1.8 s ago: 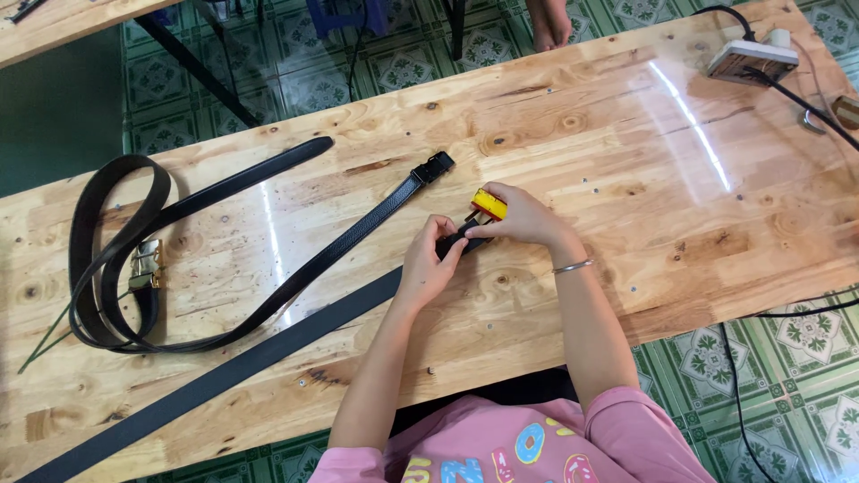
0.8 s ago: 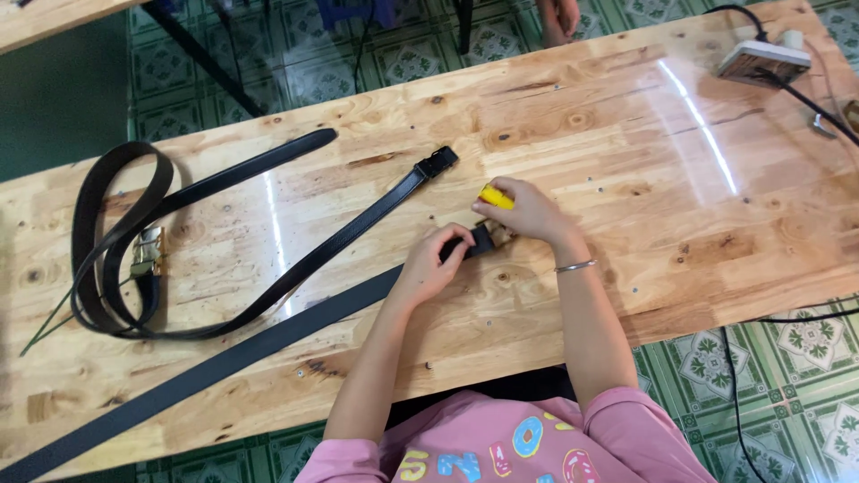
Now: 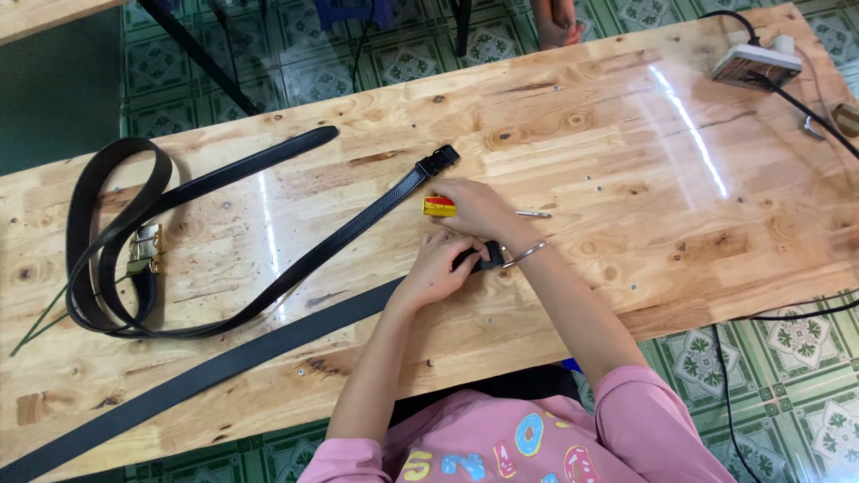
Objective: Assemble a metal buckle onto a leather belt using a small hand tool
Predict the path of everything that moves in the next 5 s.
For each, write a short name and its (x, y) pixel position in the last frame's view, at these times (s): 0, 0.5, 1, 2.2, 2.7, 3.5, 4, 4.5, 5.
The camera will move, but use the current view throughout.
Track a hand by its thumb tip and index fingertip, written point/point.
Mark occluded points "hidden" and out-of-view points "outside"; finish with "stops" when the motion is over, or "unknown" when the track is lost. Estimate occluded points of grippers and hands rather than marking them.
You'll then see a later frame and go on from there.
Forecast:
yellow and red screwdriver: (444, 207) (479, 174) (501, 204) (466, 234) (468, 234) (472, 222) (517, 198) (512, 203) (492, 195)
black leather belt with silver pin buckle: (250, 356) (252, 355) (286, 340) (301, 331) (302, 330) (292, 337) (290, 336) (292, 334) (282, 339)
left hand: (478, 256)/(484, 255) (475, 243)/(485, 233) (463, 220)/(475, 214) (450, 213)/(465, 198) (450, 214)/(465, 200) (451, 219)/(464, 197) (462, 215)/(468, 200) (448, 214)/(465, 199) (442, 217)/(462, 199)
right hand: (436, 221)/(429, 194) (473, 189)/(466, 161) (486, 216)/(487, 185) (465, 230)/(457, 220) (467, 234)/(459, 221) (469, 232)/(464, 211) (484, 203)/(498, 185) (501, 219)/(495, 191) (493, 212)/(493, 181)

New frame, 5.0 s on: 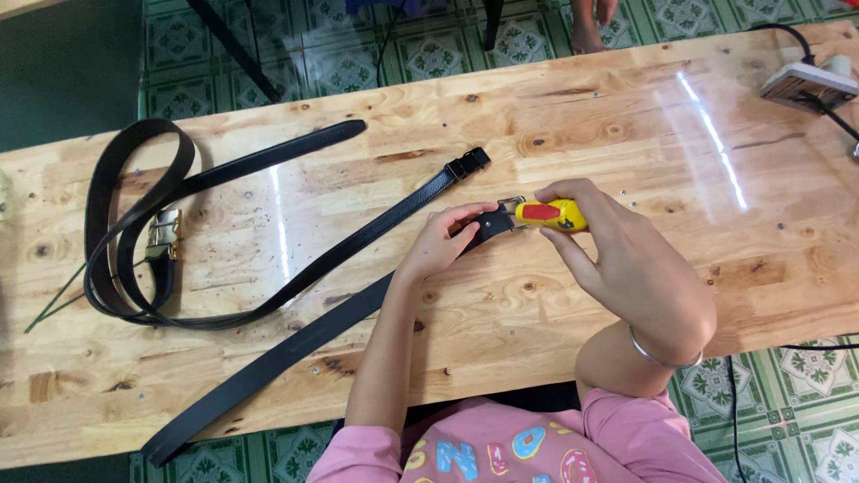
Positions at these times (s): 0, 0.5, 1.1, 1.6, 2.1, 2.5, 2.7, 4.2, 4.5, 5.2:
yellow and red screwdriver: (545, 215) (521, 225) (516, 226) (513, 206) (522, 199) (539, 198) (539, 199) (519, 179) (522, 185) (514, 198)
right hand: (546, 233)/(547, 200) (527, 244)/(515, 211) (524, 245)/(511, 215) (480, 217)/(509, 201) (509, 207)/(510, 166) (544, 206)/(534, 166) (539, 209)/(535, 180) (505, 188)/(510, 147) (518, 181)/(520, 149) (514, 210)/(501, 156)

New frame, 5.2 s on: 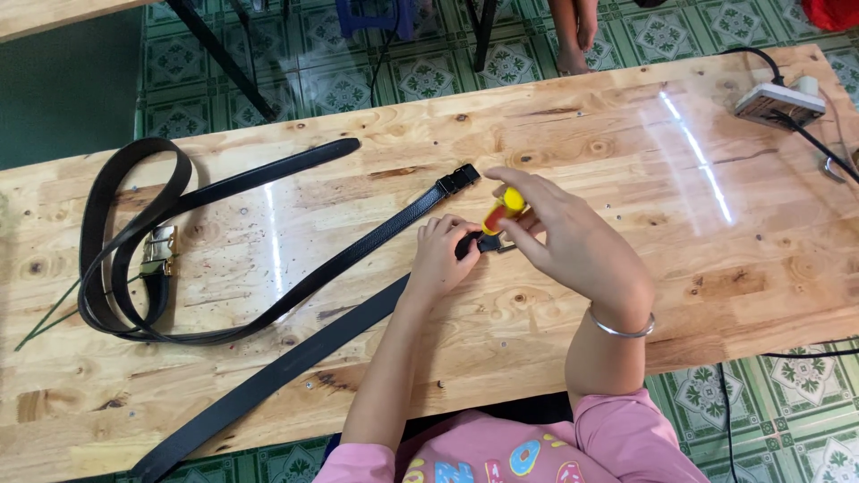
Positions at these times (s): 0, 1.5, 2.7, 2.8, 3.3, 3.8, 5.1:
black leather belt with silver pin buckle: (306, 354) (319, 346) stops
right hand: (502, 223)/(489, 172) (504, 209)/(495, 171) (506, 208)/(498, 181) (501, 216)/(495, 175) (510, 216)/(497, 174) (514, 210)/(496, 166) (518, 212)/(500, 166)

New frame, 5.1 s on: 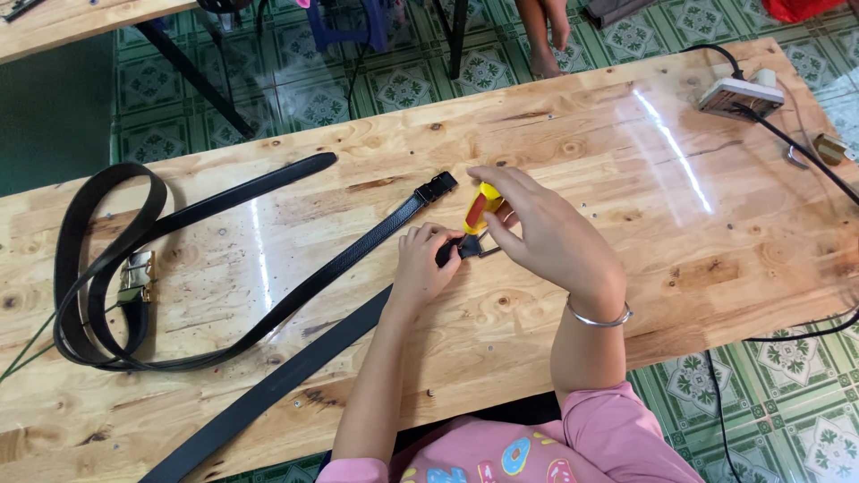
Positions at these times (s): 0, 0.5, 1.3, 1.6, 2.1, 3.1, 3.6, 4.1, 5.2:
yellow and red screwdriver: (481, 209) (478, 211) (480, 212) (479, 209) (484, 209) (476, 210) (488, 200) (491, 204) (468, 231)
black leather belt with silver pin buckle: (303, 362) (303, 363) (305, 361) (306, 361) (305, 360) (304, 362) (323, 346) (333, 336) (299, 367)
right hand: (490, 218)/(469, 175) (480, 211)/(470, 186) (475, 215)/(464, 192) (481, 214)/(459, 174) (484, 217)/(474, 186) (478, 224)/(464, 185) (493, 210)/(477, 174) (496, 211)/(488, 193) (466, 246)/(448, 214)

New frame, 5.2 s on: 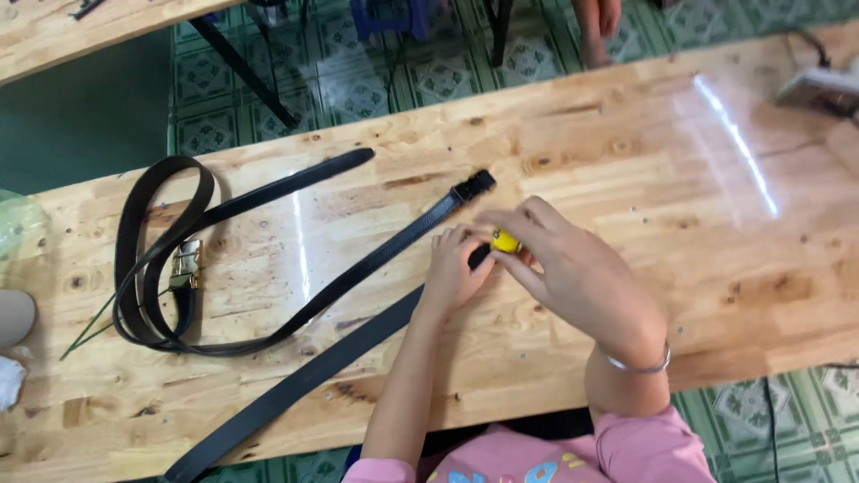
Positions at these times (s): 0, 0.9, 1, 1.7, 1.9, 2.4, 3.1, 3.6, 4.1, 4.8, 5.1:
yellow and red screwdriver: (505, 241) (523, 225) (522, 227) (527, 228) (525, 233) (531, 217) (529, 229) (527, 225) (523, 219) (488, 259) (504, 252)
black leather belt with silver pin buckle: (330, 362) (348, 359) (349, 352) (349, 355) (343, 359) (345, 357) (347, 356) (349, 354) (346, 355) (347, 356) (353, 351)
left hand: (496, 258)/(490, 246) (510, 265)/(496, 242) (511, 266)/(495, 240) (514, 261)/(488, 243) (511, 261)/(492, 241) (516, 257)/(494, 237) (511, 260)/(492, 241) (511, 260)/(493, 240) (511, 260)/(492, 240) (497, 266)/(489, 247) (491, 266)/(484, 242)
right hand: (502, 257)/(484, 222) (514, 231)/(504, 192) (524, 236)/(507, 196) (527, 238)/(508, 197) (515, 248)/(502, 214) (535, 227)/(518, 184) (533, 241)/(514, 202) (531, 235)/(511, 197) (515, 220)/(508, 192) (494, 277)/(468, 248) (501, 263)/(488, 233)

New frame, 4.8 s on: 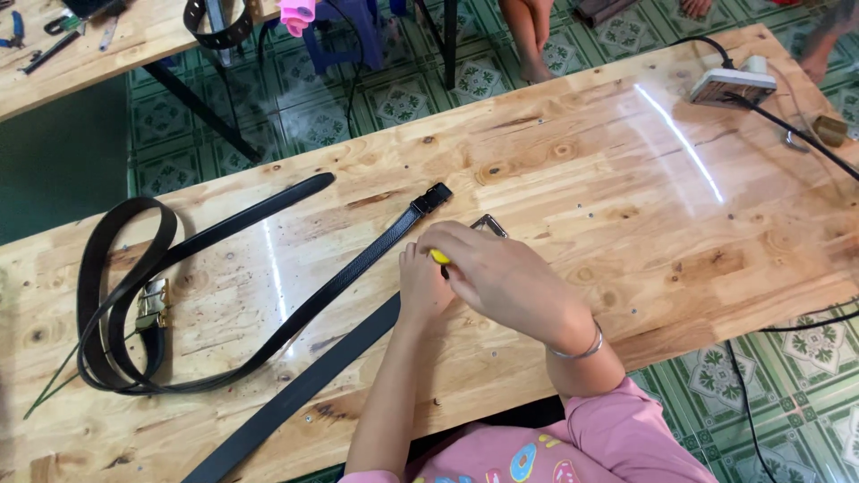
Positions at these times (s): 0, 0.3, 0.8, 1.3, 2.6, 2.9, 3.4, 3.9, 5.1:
yellow and red screwdriver: (439, 256) (453, 249) (462, 237) (457, 210) (461, 216) (457, 217) (449, 221) (457, 219) (464, 228)
black leather belt with silver pin buckle: (322, 372) (328, 366) (349, 351) (339, 355) (315, 373) (312, 375) (309, 378) stops
right hand: (446, 271)/(419, 248) (452, 259)/(437, 233) (457, 251)/(452, 220) (437, 210)/(435, 196) (451, 226)/(447, 185) (450, 220)/(441, 191) (446, 244)/(427, 192) (462, 226)/(445, 185) (466, 239)/(450, 204)

